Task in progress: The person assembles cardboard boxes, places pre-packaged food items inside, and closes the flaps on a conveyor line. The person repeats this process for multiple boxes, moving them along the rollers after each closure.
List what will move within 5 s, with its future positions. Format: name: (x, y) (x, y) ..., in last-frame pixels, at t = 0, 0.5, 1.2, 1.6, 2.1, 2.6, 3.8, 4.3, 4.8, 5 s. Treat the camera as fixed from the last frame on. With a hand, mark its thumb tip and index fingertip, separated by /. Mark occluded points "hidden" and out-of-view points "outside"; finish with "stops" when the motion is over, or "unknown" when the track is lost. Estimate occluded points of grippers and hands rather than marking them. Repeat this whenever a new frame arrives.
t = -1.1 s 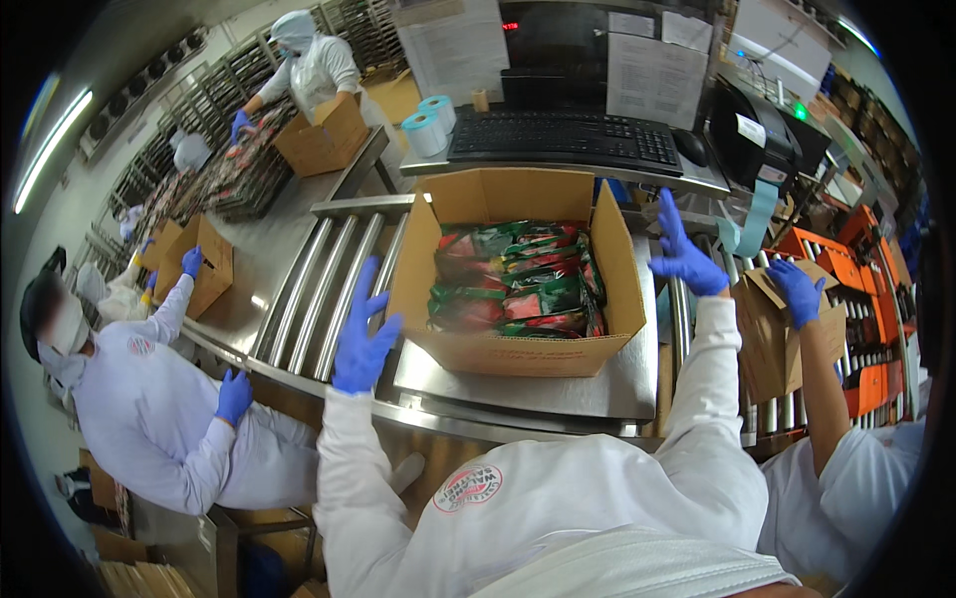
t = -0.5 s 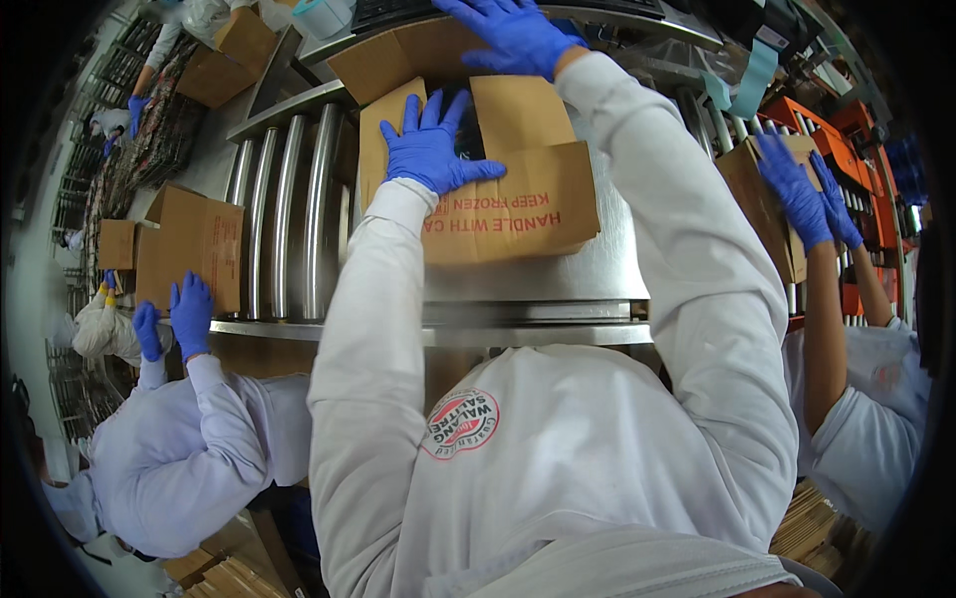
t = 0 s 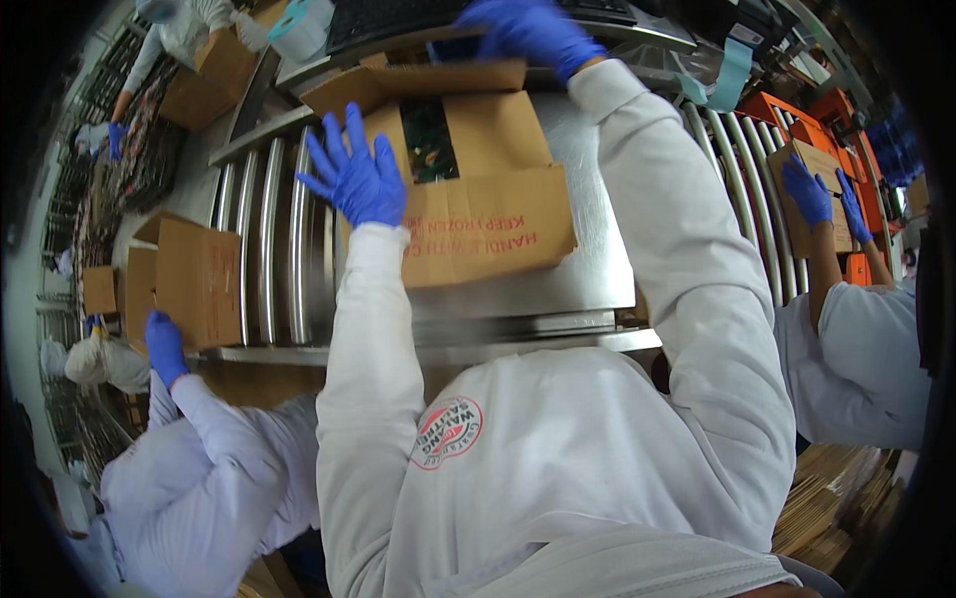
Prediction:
cardboard box of packaged food: (456, 172) (462, 161) (534, 160) (711, 185) (751, 202) (803, 213) stops
cardboard box of packaged food: (184, 284) (184, 284) (184, 284) (184, 284) (184, 284) (348, 203) (401, 184) stops
left hand: (382, 137)/(350, 109) (414, 144)/(389, 116) (471, 187)/(423, 164) (619, 265)/(625, 226) (497, 322)/(504, 319) (279, 310)/(285, 292) (322, 295)/(311, 286) (323, 294)/(314, 283) (321, 295)/(313, 284) (290, 287)/(295, 273)
right hand: (504, 36)/(499, 24) (742, 92)/(753, 91) (783, 52)/(765, 27) (754, 172)/(751, 166) (817, 235)/(820, 234) (521, 199)/(503, 175) outside outside outside outside

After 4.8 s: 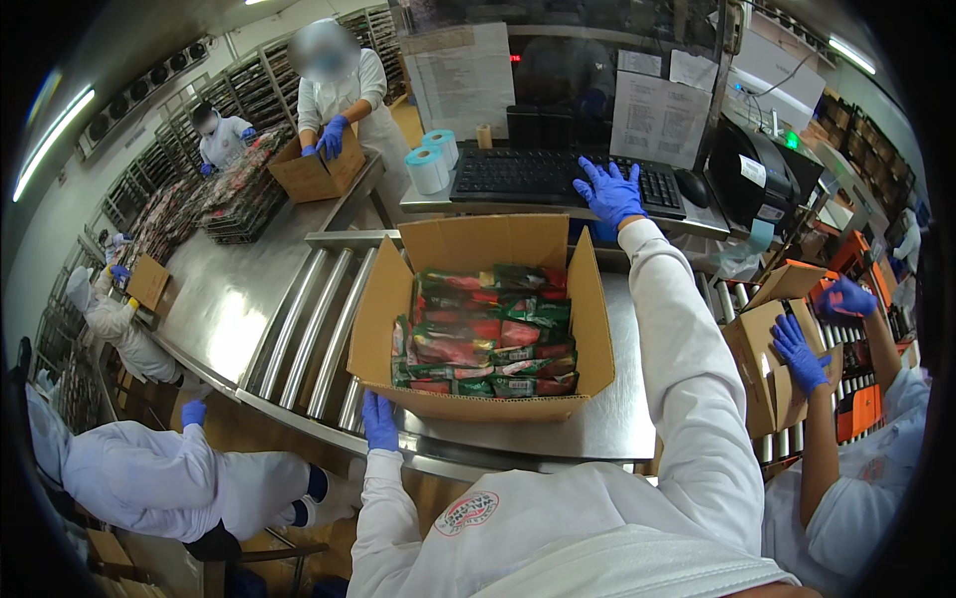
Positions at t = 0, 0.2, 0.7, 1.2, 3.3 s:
cardboard box of packaged food: (485, 324) (487, 322) (485, 328) (499, 324) (486, 352)
left hand: (377, 397)/(369, 386) (354, 379)/(358, 370) (456, 412)/(447, 337) (488, 336)/(468, 292) (448, 287)/(437, 298)
right hand: (575, 181)/(582, 157) (590, 186)/(599, 156) (530, 369)/(515, 279) (522, 316)/(503, 269) (467, 346)/(475, 318)

